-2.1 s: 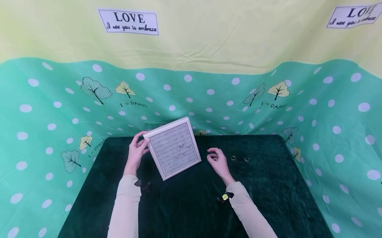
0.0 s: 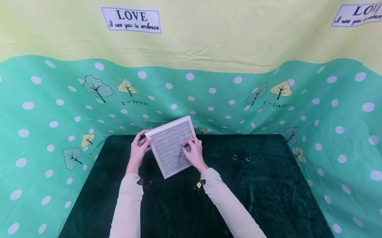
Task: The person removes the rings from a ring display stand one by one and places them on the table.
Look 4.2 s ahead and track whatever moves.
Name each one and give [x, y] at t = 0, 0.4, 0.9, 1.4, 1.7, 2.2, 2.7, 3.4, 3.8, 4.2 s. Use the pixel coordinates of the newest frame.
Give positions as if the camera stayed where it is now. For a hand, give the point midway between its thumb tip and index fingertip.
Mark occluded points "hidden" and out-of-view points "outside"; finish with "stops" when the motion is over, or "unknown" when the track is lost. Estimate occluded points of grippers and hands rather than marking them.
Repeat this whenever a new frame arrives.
thin metal ring: [183, 145] [184, 145] [192, 149] [200, 153] [206, 155] [216, 159] [226, 163] [235, 165] stops
right hand: [180, 148] [182, 148] [190, 150] [199, 155] [204, 157] [215, 161] [224, 164] [234, 165] stops

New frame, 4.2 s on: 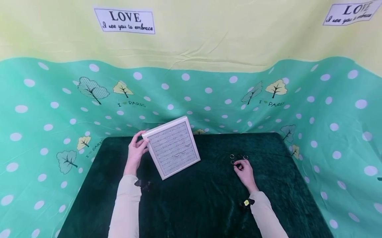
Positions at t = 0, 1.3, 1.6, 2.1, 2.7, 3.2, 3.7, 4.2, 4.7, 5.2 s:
thin metal ring: [187, 147] [187, 147] [187, 147] [187, 147] [187, 147] [188, 149] [188, 155] [192, 162] [200, 166] [212, 165]
right hand: [233, 166] [202, 162] [197, 157] [191, 150] [186, 150] [186, 150] [187, 156] [191, 163] [199, 169] [210, 167]

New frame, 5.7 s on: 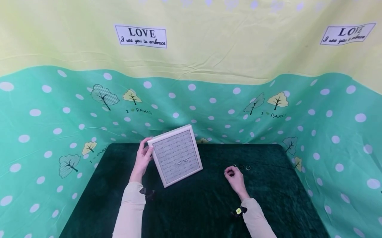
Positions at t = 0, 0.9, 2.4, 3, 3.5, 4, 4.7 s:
thin metal ring: [225, 173] [242, 173] hidden [243, 173] stops
right hand: [224, 173] [241, 175] [229, 170] [207, 166] [187, 162] [183, 162] [184, 163]

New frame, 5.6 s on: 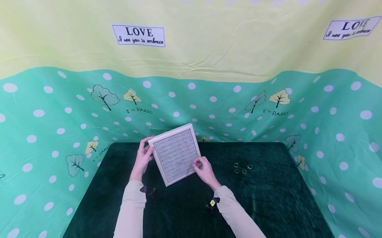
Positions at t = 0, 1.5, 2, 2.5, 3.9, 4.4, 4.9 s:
thin metal ring: [193, 165] [228, 169] [235, 171] [246, 172] [251, 171] stops
right hand: [192, 166] [227, 170] [235, 172] [245, 173] [246, 172] [232, 169] [218, 169]

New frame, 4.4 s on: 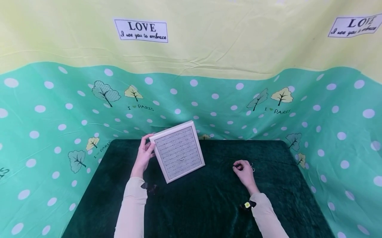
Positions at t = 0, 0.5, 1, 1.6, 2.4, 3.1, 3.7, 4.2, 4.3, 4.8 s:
thin metal ring: [181, 159] [181, 159] [181, 159] [181, 159] [181, 159] [182, 160] [187, 161] [195, 165] [198, 166] [207, 168]
right hand: [233, 167] [219, 166] [207, 163] [194, 159] [179, 161] [179, 162] [185, 164] [194, 167] [196, 168] [205, 170]

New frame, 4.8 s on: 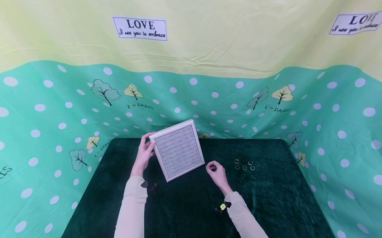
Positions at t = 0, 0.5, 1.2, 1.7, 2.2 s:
thin metal ring: [207, 167] [216, 169] [231, 171] [237, 173] [238, 174]
right hand: [205, 168] [215, 170] [230, 171] [236, 175] [237, 176]

